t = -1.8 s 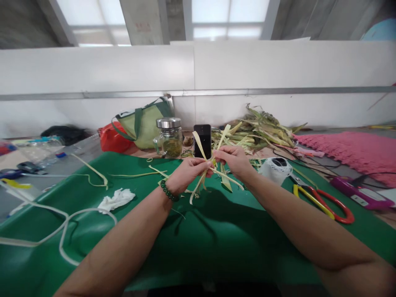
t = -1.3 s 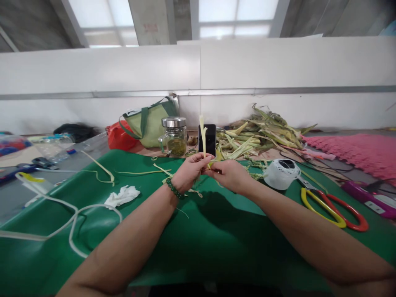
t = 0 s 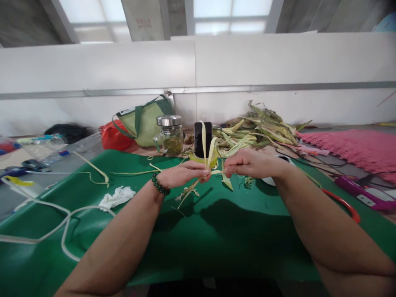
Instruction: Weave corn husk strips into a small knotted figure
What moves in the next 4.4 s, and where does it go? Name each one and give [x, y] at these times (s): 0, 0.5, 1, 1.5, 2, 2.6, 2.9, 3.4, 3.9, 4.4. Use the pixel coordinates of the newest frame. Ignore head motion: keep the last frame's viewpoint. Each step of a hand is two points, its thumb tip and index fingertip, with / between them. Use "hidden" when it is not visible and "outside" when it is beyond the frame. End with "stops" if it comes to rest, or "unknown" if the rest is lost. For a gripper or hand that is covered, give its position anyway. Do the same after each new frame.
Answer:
left hand: [211, 171]/[206, 184] [213, 166]/[210, 177] [218, 171]/[208, 182] [216, 171]/[216, 177] [217, 174]/[219, 177] [215, 173]/[211, 184] [215, 172]/[210, 182] [216, 164]/[215, 175] [209, 178]/[214, 180] [213, 173]/[218, 174]
right hand: [223, 173]/[228, 181] [210, 174]/[213, 178] [218, 178]/[223, 184] [211, 159]/[215, 167] [212, 164]/[209, 169] [215, 169]/[219, 175] [216, 167]/[222, 172] [212, 164]/[220, 162] [214, 173]/[214, 171] [216, 163]/[220, 169]

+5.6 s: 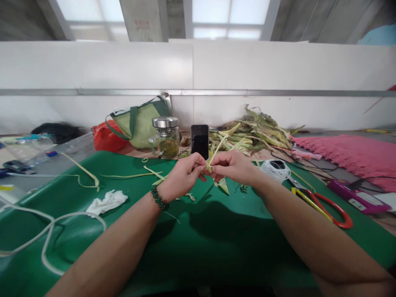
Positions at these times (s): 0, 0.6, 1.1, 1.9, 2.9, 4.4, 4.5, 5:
knotted corn husk strips: [209, 167] [208, 166] [208, 164] [207, 164] [205, 159] [203, 162] [204, 164] [205, 153]
left hand: [207, 166]/[205, 169] [208, 167]/[207, 165] [211, 171]/[214, 165] [210, 166]/[210, 170] [204, 155]/[207, 163] [208, 163]/[207, 170] [211, 167]/[210, 178] [210, 152]/[208, 161]
right hand: [213, 172]/[212, 173] [213, 165]/[213, 171] [211, 167]/[213, 172] [211, 164]/[210, 170] [210, 162]/[209, 168] [204, 167]/[205, 161] [209, 157]/[209, 164] [276, 116]/[266, 121]

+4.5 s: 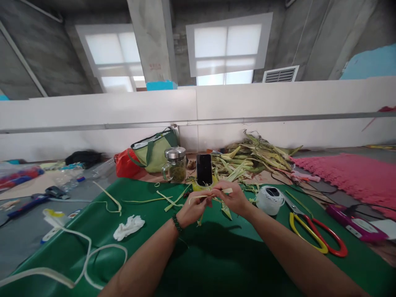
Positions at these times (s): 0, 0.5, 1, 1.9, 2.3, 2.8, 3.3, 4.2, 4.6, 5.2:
knotted corn husk strips: [209, 194] [209, 186] [207, 187] [209, 197] [205, 189] [210, 188] [206, 185] [211, 189] [209, 186] [212, 191]
left hand: [215, 197]/[214, 206] [213, 184]/[212, 190] [209, 188]/[211, 186] [212, 200]/[214, 199] [210, 185]/[213, 185] [214, 187]/[215, 187] [211, 183]/[208, 185] [214, 187]/[209, 191] [211, 184]/[205, 187] [216, 193]/[212, 194]
right hand: [212, 189]/[213, 194] [259, 163]/[253, 165] [214, 192]/[216, 197] [206, 204]/[204, 200] [211, 191]/[209, 192] [214, 189]/[213, 192] [210, 196]/[204, 194] [219, 181]/[222, 188] [213, 189]/[214, 191] [216, 186]/[217, 190]

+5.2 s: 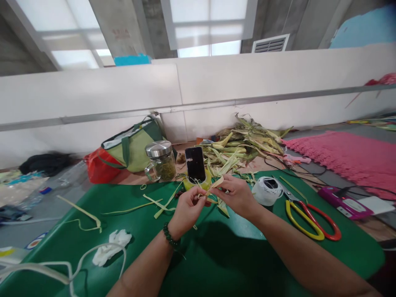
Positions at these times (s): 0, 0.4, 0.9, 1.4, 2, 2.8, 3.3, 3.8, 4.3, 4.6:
knotted corn husk strips: [207, 195] [202, 195] [200, 191] [203, 192] [198, 192] [205, 193] [200, 192] [203, 194] stops
left hand: [211, 197]/[207, 197] [206, 194]/[204, 193] [202, 189]/[201, 189] [207, 190]/[204, 191] [203, 189]/[201, 189] [207, 192]/[206, 191] [204, 192]/[199, 187] [207, 197]/[203, 197] [206, 197]/[204, 197] [205, 199]/[209, 198]
right hand: [210, 188]/[211, 192] [206, 206]/[201, 207] [207, 207]/[197, 205] [206, 191]/[209, 193] [204, 207]/[194, 201] [212, 190]/[213, 187] [206, 203]/[201, 201] [206, 195]/[206, 197] [208, 195]/[209, 200] [210, 195]/[210, 199]

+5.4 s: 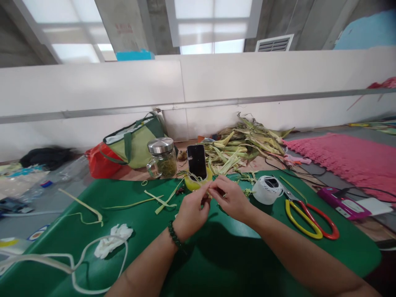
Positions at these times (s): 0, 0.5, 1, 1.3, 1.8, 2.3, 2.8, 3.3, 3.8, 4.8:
knotted corn husk strips: [207, 190] [208, 191] [215, 198] [212, 198] [205, 204] [210, 194] [207, 193] [204, 188] [206, 191] [209, 194]
left hand: [207, 200]/[215, 187] [218, 201]/[218, 206] [224, 201]/[221, 205] [221, 200]/[223, 205] [219, 201]/[216, 209] [215, 189]/[217, 196] [213, 191]/[209, 191] [207, 184]/[206, 187] [211, 187]/[207, 191] [212, 189]/[214, 197]
right hand: [210, 190]/[212, 197] [211, 192]/[213, 197] [221, 185]/[218, 186] [213, 188]/[215, 195] [208, 201]/[208, 207] [219, 178]/[222, 178] [213, 182]/[213, 181] [215, 191]/[206, 188] [211, 192]/[212, 196] [218, 176]/[214, 184]

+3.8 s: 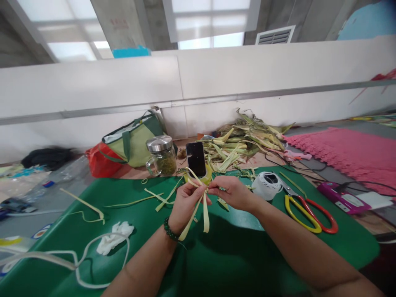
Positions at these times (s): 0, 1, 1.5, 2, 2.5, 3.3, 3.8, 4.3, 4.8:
knotted corn husk strips: [205, 188] [207, 191] [203, 195] [204, 187] [201, 185] [204, 192] [204, 199] [213, 199] [204, 201]
left hand: [209, 184]/[206, 188] [210, 186]/[212, 194] [212, 196]/[213, 202] [211, 187]/[210, 189] [208, 185]/[206, 183] [213, 194]/[215, 200] [214, 198]/[217, 203] [217, 201]/[218, 197] [217, 193]/[214, 205]
right hand: [209, 189]/[210, 193] [216, 173]/[212, 181] [204, 195]/[204, 194] [212, 211]/[208, 215] [209, 191]/[220, 199] [202, 200]/[203, 192] [205, 195]/[208, 198] [209, 209]/[204, 212] [210, 196]/[207, 202]

